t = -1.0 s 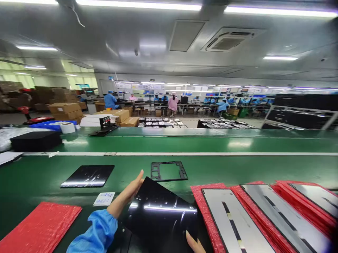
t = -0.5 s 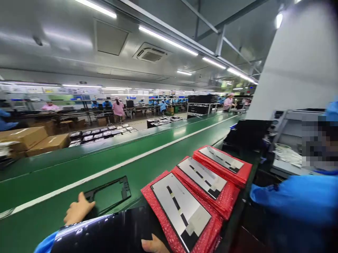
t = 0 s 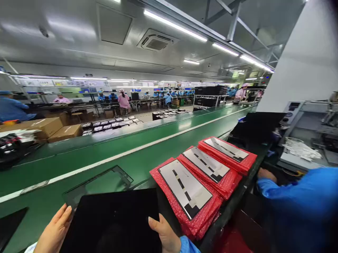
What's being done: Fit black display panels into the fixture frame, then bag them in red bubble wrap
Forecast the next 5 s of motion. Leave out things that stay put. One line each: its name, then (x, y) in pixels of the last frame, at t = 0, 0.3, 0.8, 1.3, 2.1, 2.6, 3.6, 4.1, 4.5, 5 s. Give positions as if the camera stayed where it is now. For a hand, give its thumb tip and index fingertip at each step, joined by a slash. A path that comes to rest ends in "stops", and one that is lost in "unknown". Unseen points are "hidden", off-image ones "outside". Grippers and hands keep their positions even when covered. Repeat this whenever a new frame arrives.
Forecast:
black display panel: (115, 223) (153, 189) (163, 190) outside outside outside outside outside outside outside
black plastic frame: (98, 186) (90, 240) outside hidden hidden hidden hidden hidden hidden hidden
left hand: (68, 211)/(65, 204) outside outside outside/(95, 241) outside outside outside outside outside outside
right hand: (152, 218)/(143, 209) (173, 200)/(173, 190) (182, 202)/(181, 189) (155, 231)/(158, 213) (153, 236)/(160, 214) (153, 236)/(160, 214) (153, 235)/(159, 215) (155, 237)/(150, 214) (154, 249)/(150, 216) (122, 242)/(120, 231)

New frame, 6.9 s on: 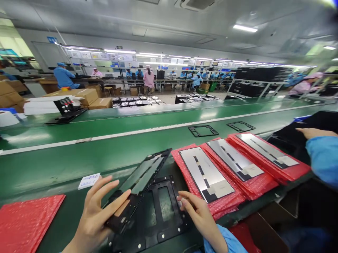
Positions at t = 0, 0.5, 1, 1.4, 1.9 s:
black display panel: (138, 188) (134, 149) (131, 151) (122, 154) (122, 154)
black display panel: (205, 172) (205, 172) (203, 171) (208, 169) (154, 226)
left hand: (120, 202)/(124, 192) (126, 149)/(125, 149) (124, 151)/(121, 149) (136, 201)/(139, 189) unknown
right hand: (184, 198)/(179, 191) (223, 192)/(230, 188) (224, 181)/(229, 182) (232, 173)/(232, 175) (189, 200)/(185, 200)

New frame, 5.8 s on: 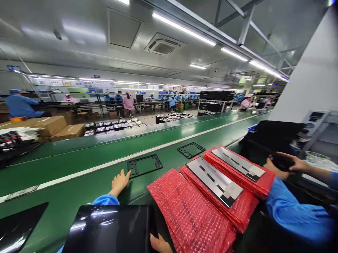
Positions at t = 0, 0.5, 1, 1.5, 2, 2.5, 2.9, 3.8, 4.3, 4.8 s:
black display panel: (112, 231) (150, 207) (120, 227) (122, 241) (164, 220) outside outside outside outside outside
black plastic frame: (144, 165) hidden hidden hidden outside hidden hidden hidden hidden hidden
right hand: (152, 237)/(143, 232) (172, 197)/(166, 190) (150, 242)/(144, 231) (165, 239)/(162, 223) outside/(193, 225) outside/(153, 244) outside/(159, 240) outside/(161, 241) outside/(157, 239) outside/(147, 249)

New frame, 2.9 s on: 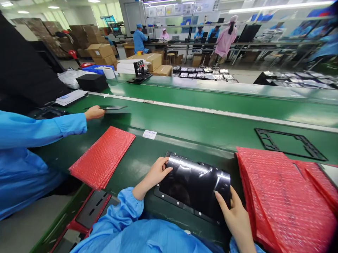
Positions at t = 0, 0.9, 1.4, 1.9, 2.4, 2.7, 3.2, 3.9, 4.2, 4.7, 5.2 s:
black display panel: (194, 186) (194, 186) (193, 185) (187, 183) (186, 182) (186, 181) (188, 182) (186, 175) (186, 177) (177, 128) (165, 120)
left hand: (171, 169)/(172, 161) (170, 170)/(169, 161) (169, 171)/(168, 163) (167, 170)/(169, 163) (173, 183)/(170, 162) (170, 175)/(168, 160) (165, 164)/(169, 160) (162, 162)/(162, 152) (172, 170)/(175, 162) (172, 126)/(171, 125) (162, 108)/(160, 109)
right hand: (217, 193)/(227, 184) (215, 194)/(228, 186) (214, 191)/(225, 183) (215, 196)/(217, 180) (208, 192)/(213, 176) (191, 169)/(190, 166) (226, 189)/(227, 181) (236, 215)/(223, 197) (240, 207)/(226, 191) unknown

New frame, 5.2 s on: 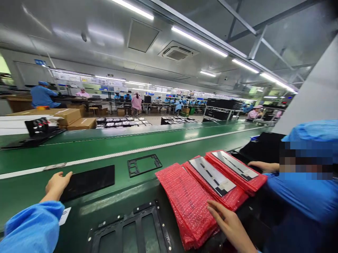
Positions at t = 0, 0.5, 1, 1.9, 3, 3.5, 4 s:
black display panel: (87, 182) (28, 201) stops
black display panel: (211, 175) (209, 174) (210, 174) (133, 223) (128, 223) (144, 207) (157, 194)
black plastic frame: (144, 164) (144, 164) (144, 164) (144, 164) (116, 172) (101, 191) (91, 248)
left hand: (77, 170)/(74, 173) (154, 195)/(156, 193) (178, 194)/(178, 198) (103, 223)/(104, 220) (111, 172)/(102, 169) (78, 190)/(84, 189) outside/(58, 244)
right hand: (209, 208)/(205, 202) (218, 181)/(218, 182) (227, 177)/(230, 176) (168, 213)/(156, 242) (151, 203)/(148, 196) unknown

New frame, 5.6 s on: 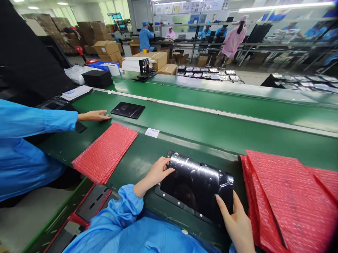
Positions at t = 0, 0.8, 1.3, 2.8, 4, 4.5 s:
black display panel: (196, 186) (196, 187) (195, 185) (191, 180) (186, 168) hidden
right hand: (218, 197)/(229, 188) (217, 197)/(229, 190) (216, 195)/(224, 185) (202, 167)/(203, 162) (249, 215)/(236, 197) outside

